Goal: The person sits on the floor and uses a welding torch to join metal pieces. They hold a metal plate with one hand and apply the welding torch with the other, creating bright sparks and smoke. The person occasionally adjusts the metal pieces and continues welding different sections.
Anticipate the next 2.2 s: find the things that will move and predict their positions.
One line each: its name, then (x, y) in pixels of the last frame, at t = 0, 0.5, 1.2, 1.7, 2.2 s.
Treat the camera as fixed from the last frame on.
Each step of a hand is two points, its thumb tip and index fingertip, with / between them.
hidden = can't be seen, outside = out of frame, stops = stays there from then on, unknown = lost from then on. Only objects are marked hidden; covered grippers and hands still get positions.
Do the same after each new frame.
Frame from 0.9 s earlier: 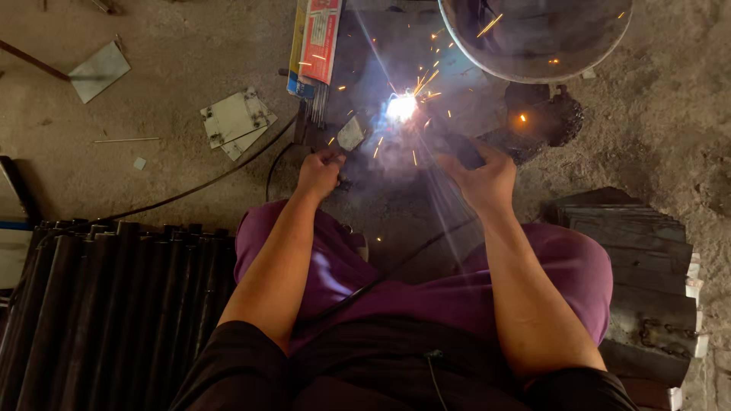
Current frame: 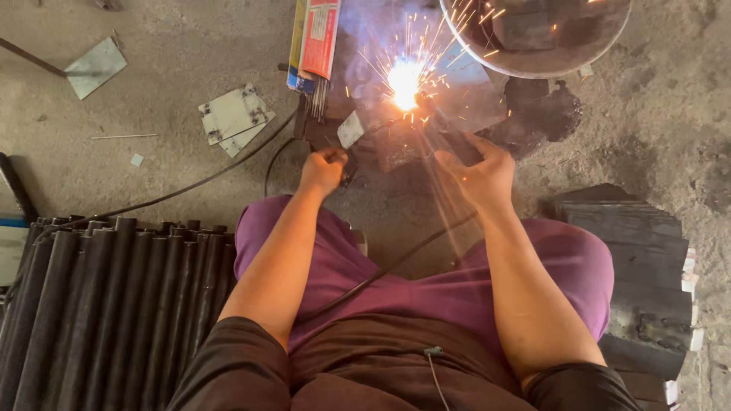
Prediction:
black welding torch with cable: (459, 144) (647, 189) (584, 336) (635, 332) (685, 342)
rusty metal plate with welded tab: (428, 112) (428, 112) (413, 117) (440, 109) (571, 150)
left hand: (346, 158)/(345, 154) (388, 277)/(384, 268) (331, 138)/(336, 148) (360, 87)/(364, 102) (439, 52)/(441, 80)
right hand: (443, 152)/(461, 131) (708, 200)/(644, 196) (596, 328)/(578, 327) (658, 325)/(660, 326) (644, 230)/(583, 224)

